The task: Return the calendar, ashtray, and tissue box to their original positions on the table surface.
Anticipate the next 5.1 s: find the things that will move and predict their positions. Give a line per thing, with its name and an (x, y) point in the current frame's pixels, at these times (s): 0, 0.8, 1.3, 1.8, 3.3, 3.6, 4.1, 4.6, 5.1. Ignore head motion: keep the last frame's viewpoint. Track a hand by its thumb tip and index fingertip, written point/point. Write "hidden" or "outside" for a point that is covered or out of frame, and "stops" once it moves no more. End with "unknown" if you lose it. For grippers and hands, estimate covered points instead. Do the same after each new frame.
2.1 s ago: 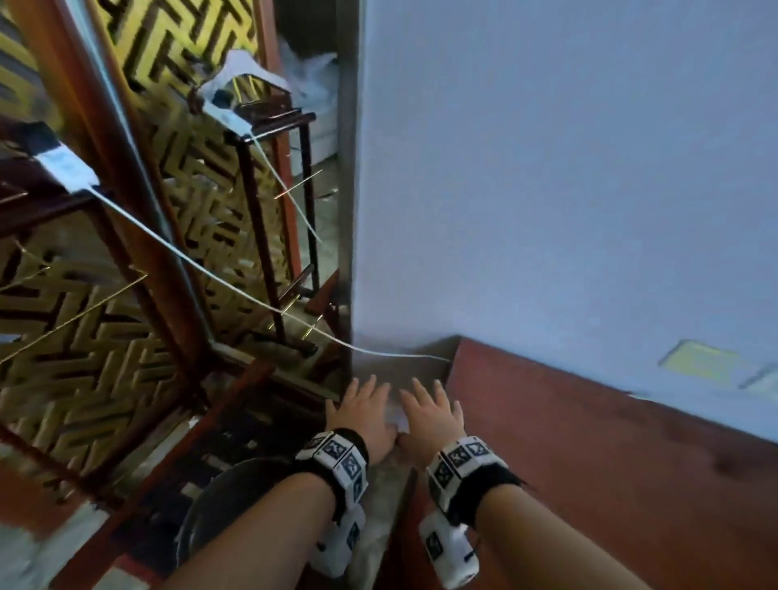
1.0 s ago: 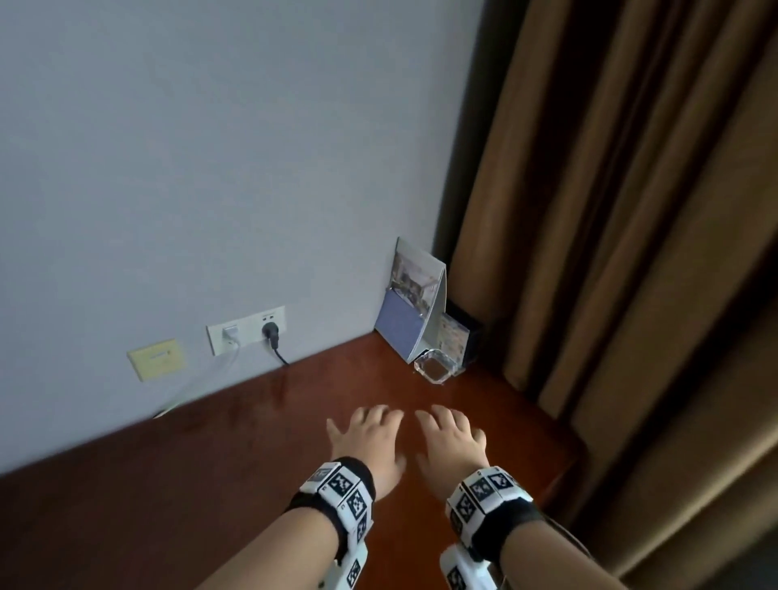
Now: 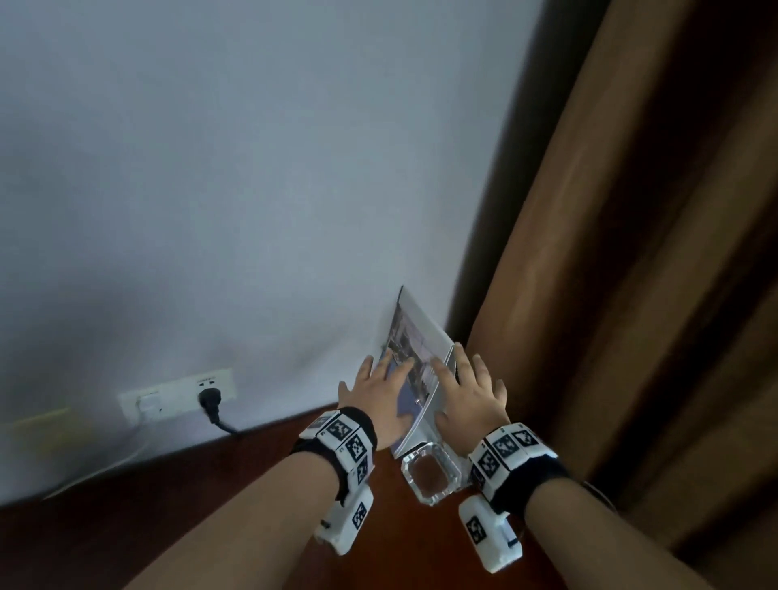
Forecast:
desk calendar with photo and blue panel: (416, 367) (416, 367) (412, 377) (419, 371) (305, 416) (269, 430) (256, 446) (268, 440) (273, 431)
left hand: (411, 411)/(411, 353) (409, 323)/(433, 291) (398, 309)/(412, 285) (404, 294)/(406, 284) (229, 347)/(230, 324) (189, 374)/(182, 355) (162, 407)/(173, 387) (183, 410)/(191, 406) (198, 413)/(206, 395)
right hand: (439, 405)/(435, 351) (436, 348)/(440, 307) (435, 350)/(436, 310) (430, 353)/(437, 312) (353, 310)/(353, 297) (306, 300)/(292, 312) (295, 311)/(272, 331) (315, 335)/(306, 365) (315, 338)/(303, 361)

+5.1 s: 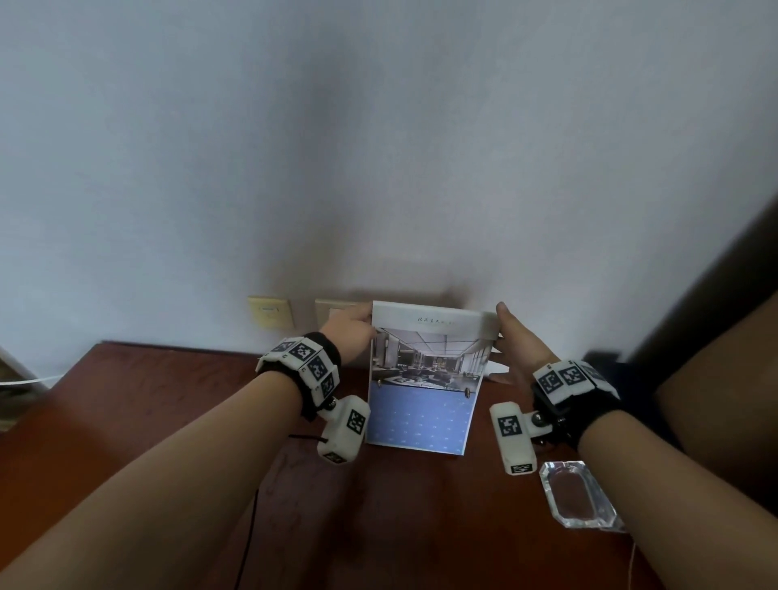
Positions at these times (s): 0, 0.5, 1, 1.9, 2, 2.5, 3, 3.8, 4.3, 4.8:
clear glass ashtray: (576, 494) (576, 494) (576, 494) (590, 493) (583, 488) (525, 481) (391, 477) (258, 382) (255, 387) (259, 392)
small acrylic sign stand: hidden hidden (629, 484) (614, 488) (613, 487) (583, 475) (458, 459) (313, 389) stops
left hand: (374, 338)/(382, 325) (446, 343)/(454, 278) (592, 477)/(593, 401) (596, 531)/(571, 451) (594, 527)/(567, 450) (541, 523)/(514, 449) (401, 502)/(386, 428) (271, 397)/(259, 353) (273, 397)/(249, 368) (276, 402)/(252, 373)
right hand: (496, 304)/(474, 323) (521, 337)/(533, 333) (634, 449)/(638, 426) (633, 466)/(619, 426) (638, 464)/(616, 426) (609, 454)/(607, 452) (459, 427)/(464, 424) (306, 361)/(303, 359) (308, 363)/(301, 361) (309, 367)/(302, 365)

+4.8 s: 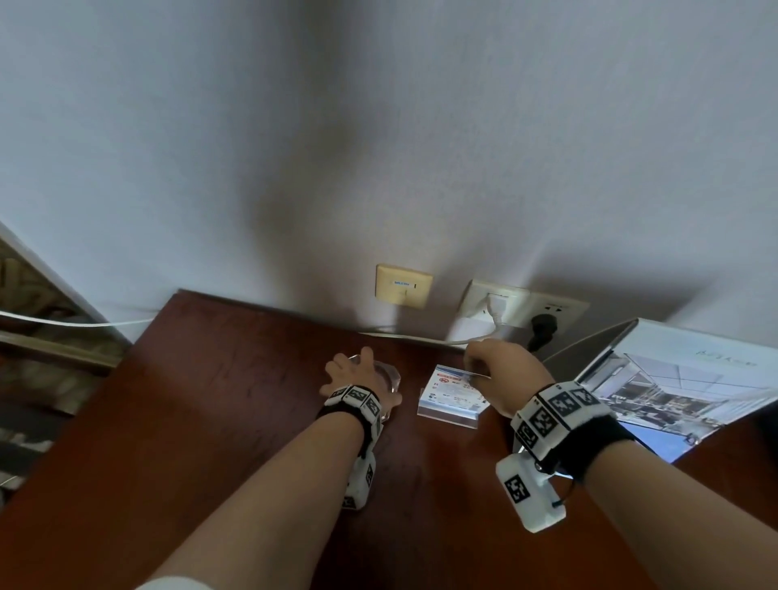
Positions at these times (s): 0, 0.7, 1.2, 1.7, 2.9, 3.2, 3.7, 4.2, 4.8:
dark tissue box: outside outside outside outside outside outside outside outside (748, 552)
left hand: (401, 397)/(366, 356) (406, 394)/(367, 357) (410, 390)/(381, 331) (499, 450)/(499, 377) outside outside outside outside outside
right hand: (472, 375)/(469, 374) (470, 375)/(467, 371) (473, 384)/(468, 346) (528, 441)/(531, 374) outside outside outside outside outside

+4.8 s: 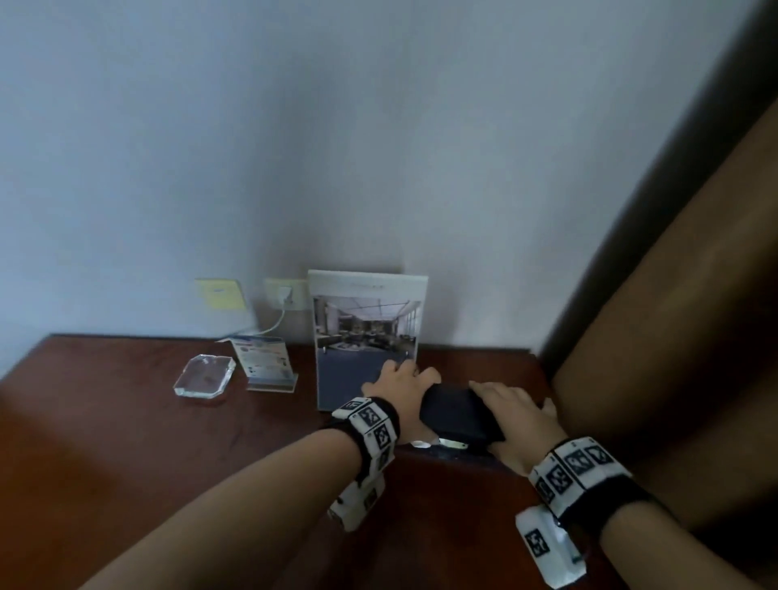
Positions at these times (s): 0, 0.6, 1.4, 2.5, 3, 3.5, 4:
dark tissue box: (456, 422) (232, 446) (125, 394) (91, 364) stops
left hand: (436, 439)/(434, 387) (179, 474)/(189, 412) (60, 420)/(71, 365) (44, 345)/(35, 308) (54, 349)/(46, 330) (51, 388)/(62, 329) (53, 386)/(65, 332)
right hand: (488, 440)/(468, 377) (232, 464)/(234, 400) (115, 405)/(144, 359) (104, 347)/(165, 336) (123, 349)/(162, 338) (92, 381)/(156, 334) (92, 378)/(154, 332)

